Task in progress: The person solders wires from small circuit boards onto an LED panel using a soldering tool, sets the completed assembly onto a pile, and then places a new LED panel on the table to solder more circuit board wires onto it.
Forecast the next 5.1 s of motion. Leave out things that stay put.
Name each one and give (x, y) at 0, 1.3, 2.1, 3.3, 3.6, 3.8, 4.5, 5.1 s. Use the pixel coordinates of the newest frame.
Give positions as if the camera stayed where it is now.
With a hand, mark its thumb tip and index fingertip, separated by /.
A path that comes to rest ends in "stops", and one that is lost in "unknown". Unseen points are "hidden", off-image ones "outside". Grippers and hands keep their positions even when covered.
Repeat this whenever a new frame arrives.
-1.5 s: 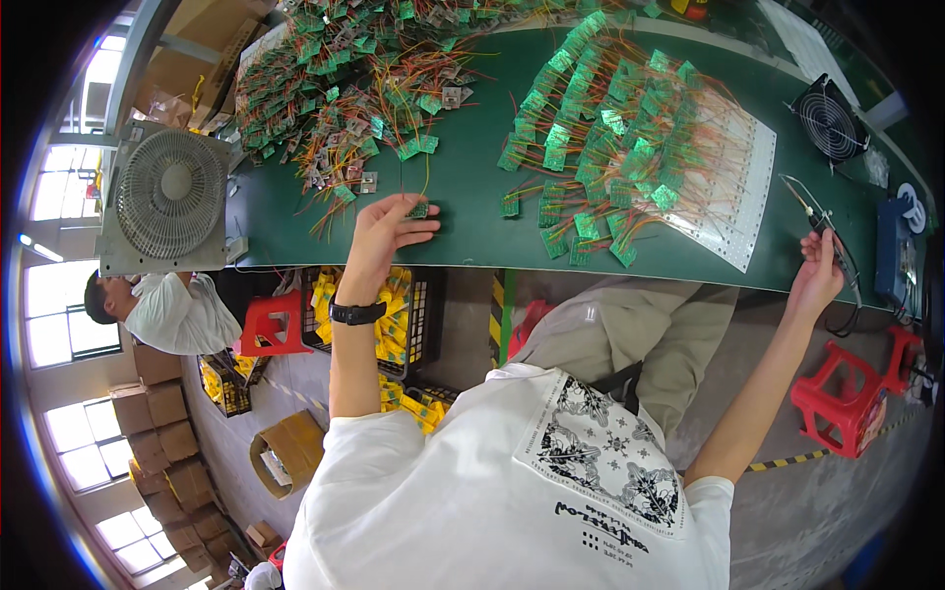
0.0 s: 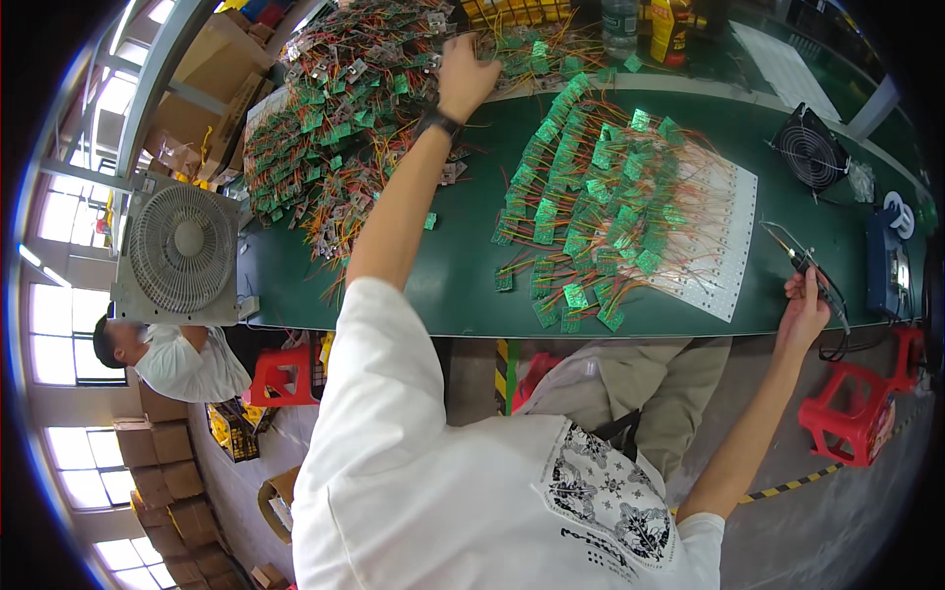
soldering iron with solder feed tube: (805, 265) (806, 266) (808, 277) (779, 300) (778, 300) (781, 301) (784, 298) (776, 301)
small green circuit board with wires: (430, 221) (452, 257) hidden hidden hidden hidden hidden hidden
left hand: (489, 60)/(474, 38) (440, 239)/(447, 236) (694, 321)/(692, 320) (676, 287)/(692, 272) (674, 289)/(690, 273) (679, 282)/(691, 275) (690, 323)/(685, 310) (676, 289)/(693, 281)
right hand: (812, 272)/(809, 262) (815, 277)/(811, 267) (808, 276)/(807, 265) (782, 301)/(786, 285) (783, 300)/(785, 284) (790, 303)/(789, 285) (788, 298)/(788, 283) (783, 305)/(781, 289)

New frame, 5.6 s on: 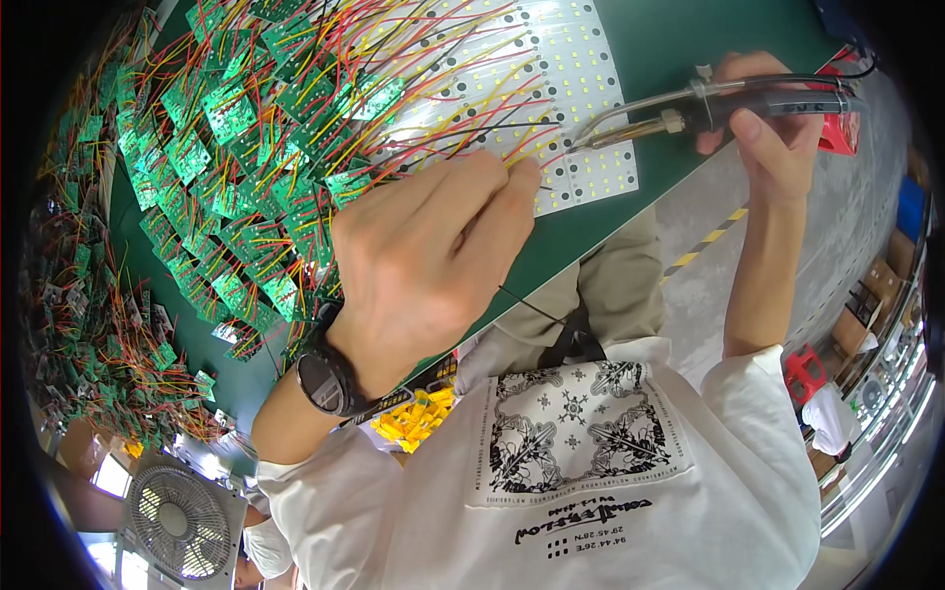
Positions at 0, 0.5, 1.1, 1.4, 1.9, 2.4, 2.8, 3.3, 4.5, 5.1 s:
soldering iron with solder feed tube: (719, 109) (721, 111) (753, 48) (744, 38) (713, 27) (724, 27) (730, 33) (733, 40) (754, 54) (756, 104)
small green circuit board with wires: (204, 381) (204, 381) (204, 381) (204, 381) (214, 369) (249, 380) (402, 411) hidden hidden hidden
left hand: (497, 205)/(514, 175) (505, 191)/(525, 171) (526, 222)/(541, 171) (334, 339)/(290, 326) (203, 380)/(200, 388) (220, 397)/(226, 388) (273, 322)/(300, 313) (582, 306)/(577, 302) (509, 200)/(540, 167) (532, 212)/(527, 193)
right hand: (743, 123)/(720, 72) (747, 124)/(722, 71) (759, 49)/(739, 23) (738, 39)/(719, 16) (740, 33)/(717, 10) (751, 36)/(728, 10) (738, 34)/(717, 10) (747, 44)/(724, 21) (769, 65)/(751, 34) (777, 109)/(759, 69)

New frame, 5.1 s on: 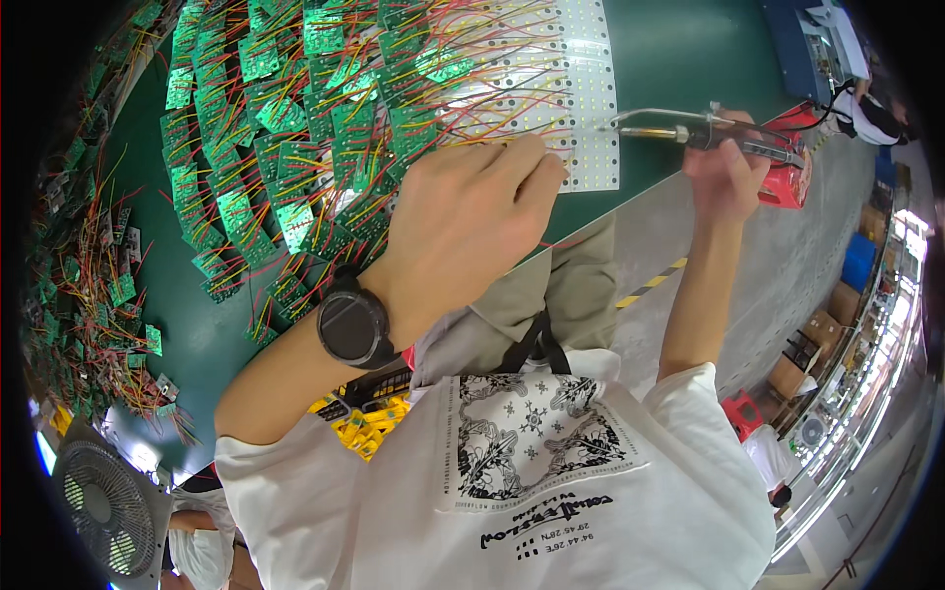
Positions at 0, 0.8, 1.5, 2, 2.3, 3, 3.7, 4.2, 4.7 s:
soldering iron with solder feed tube: (716, 136) (692, 148) (704, 144) (704, 138) (700, 138) (692, 154) (689, 154) (712, 110) (696, 99)
left hand: (542, 189)/(544, 169) (537, 190)/(547, 175) (533, 187)/(546, 172) (542, 254)/(555, 225) (538, 241)/(552, 223) (535, 180)/(545, 169) (536, 186)/(547, 173) (538, 210)/(549, 169) (160, 332)/(169, 352)
right hand: (732, 139)/(722, 111) (709, 153)/(701, 121) (723, 150)/(711, 116) (718, 138)/(707, 110) (715, 136)/(705, 110) (702, 160)/(693, 131) (703, 160)/(694, 130) (720, 112)/(709, 92) (711, 107)/(700, 85)

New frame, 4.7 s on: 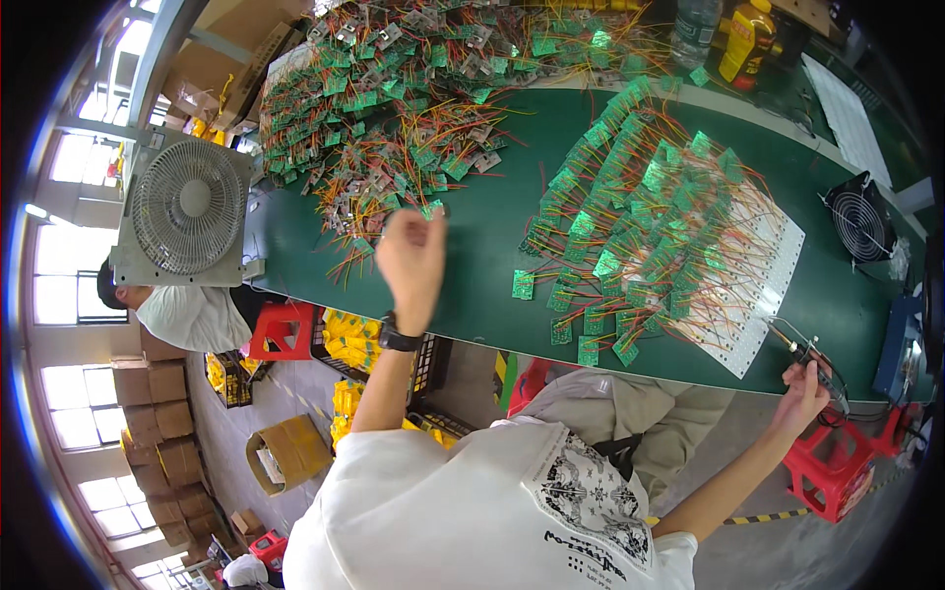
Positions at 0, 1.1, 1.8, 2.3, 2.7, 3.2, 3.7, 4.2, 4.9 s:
soldering iron with solder feed tube: (808, 357) (807, 358) (788, 374) (783, 380) (780, 381) (781, 384) (791, 381) (789, 379) (781, 379)
small green circuit board with wires: (433, 211) (625, 396) hidden hidden hidden hidden hidden hidden hidden
left hand: (449, 214)/(433, 228) (648, 373)/(655, 368) (687, 347)/(701, 343) (683, 347)/(706, 342) (683, 345)/(706, 340) (683, 348)/(705, 342) (687, 350)/(711, 342) (647, 381)/(667, 367) (684, 352)/(702, 349)
right hand: (813, 365)/(815, 350) (809, 362)/(810, 348) (793, 375)/(798, 358) (788, 384)/(793, 368) stops

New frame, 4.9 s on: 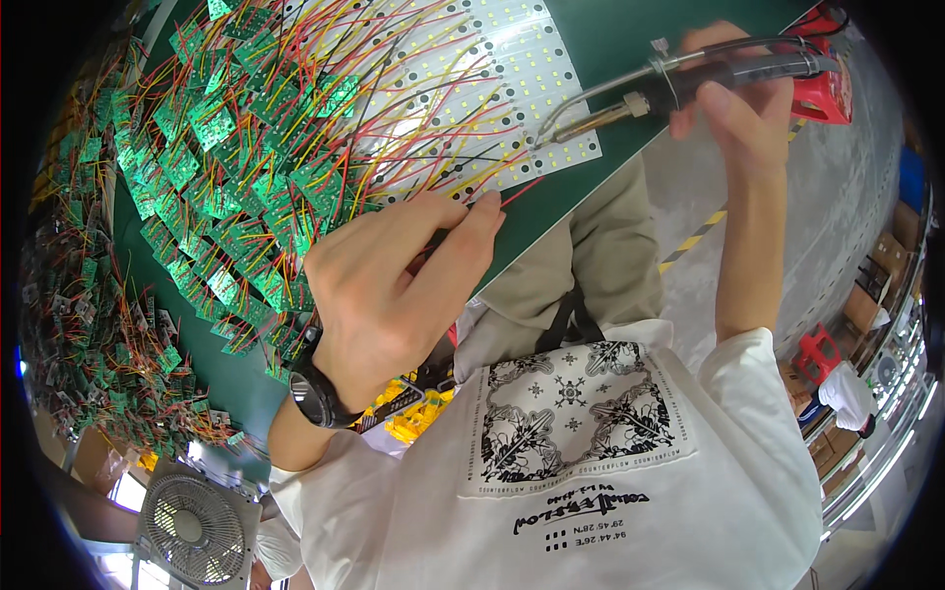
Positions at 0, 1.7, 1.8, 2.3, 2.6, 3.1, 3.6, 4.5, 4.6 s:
soldering iron with solder feed tube: (682, 88) (681, 104) (680, 104) (688, 74) (700, 24) outside outside outside outside
white LED panel with wired boards: (472, 96) (472, 96) (472, 96) (472, 96) (472, 96) (472, 96) (409, 55) (397, 26) (357, 27)
left hand: (474, 231)/(486, 209) (467, 227)/(483, 210) (466, 227)/(483, 210) (476, 218)/(480, 200) (485, 219)/(476, 215) (502, 215)/(483, 200) outside outside (198, 22)/outside
right hand: (710, 93)/(685, 50) (704, 114)/(680, 68) (704, 113)/(680, 67) (714, 81)/(685, 38) (709, 16)/outside outside outside outside outside

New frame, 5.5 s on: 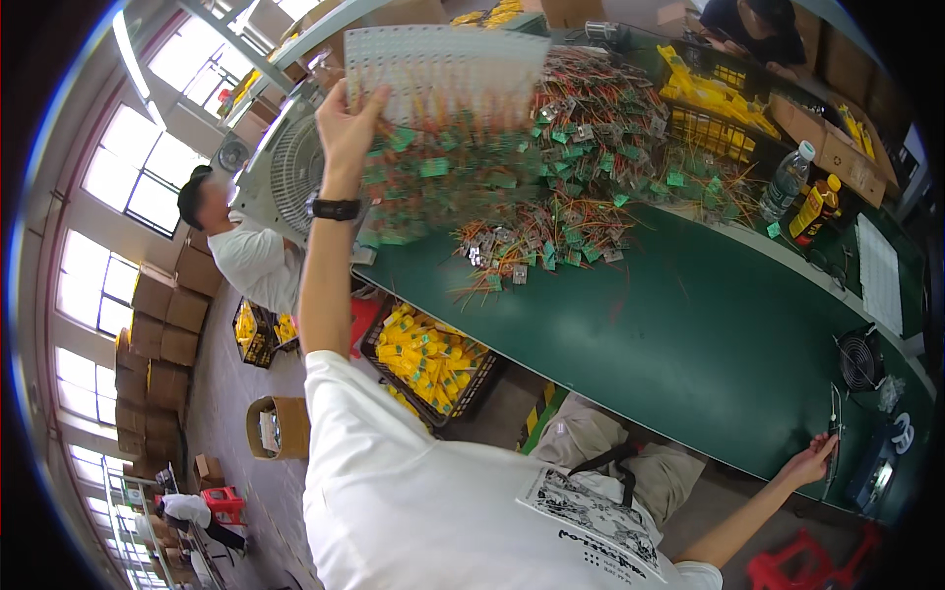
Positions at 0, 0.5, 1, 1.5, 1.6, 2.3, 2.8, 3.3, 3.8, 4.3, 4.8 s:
soldering iron with solder feed tube: (834, 431) (832, 444) (830, 449) (830, 435) (826, 437) (826, 438) (817, 443) (813, 441) (816, 438) (821, 415) (831, 421)
white LED panel with wired boards: (443, 77) (433, 60) (478, 87) (477, 84) (475, 80) hidden hidden hidden hidden hidden hidden
bare white LED panel: (879, 273) (879, 273) (879, 273) (879, 273) (879, 273) (879, 273) (879, 273) (877, 280) (886, 293) (924, 320) (697, 397)
left hand: (386, 88)/(378, 82) (395, 50)/(386, 48) (445, 94)/(441, 91) (487, 113)/(488, 89) (482, 106)/(485, 83) (463, 108)/(458, 94) (818, 290)/(825, 291) (853, 284)/(869, 284) (899, 260)/(904, 258) (891, 331)/(896, 323) (641, 431)/(651, 423)
right hand: (834, 438)/(832, 434) (832, 452)/(831, 446) (832, 457)/(830, 453) (831, 445)/(831, 439) (827, 445)/(827, 440) (828, 436)/(826, 435) (817, 436)/(817, 434) (813, 432)/(813, 431) (816, 430)/(818, 431) (825, 415)/(824, 412) (834, 423)/(833, 419)

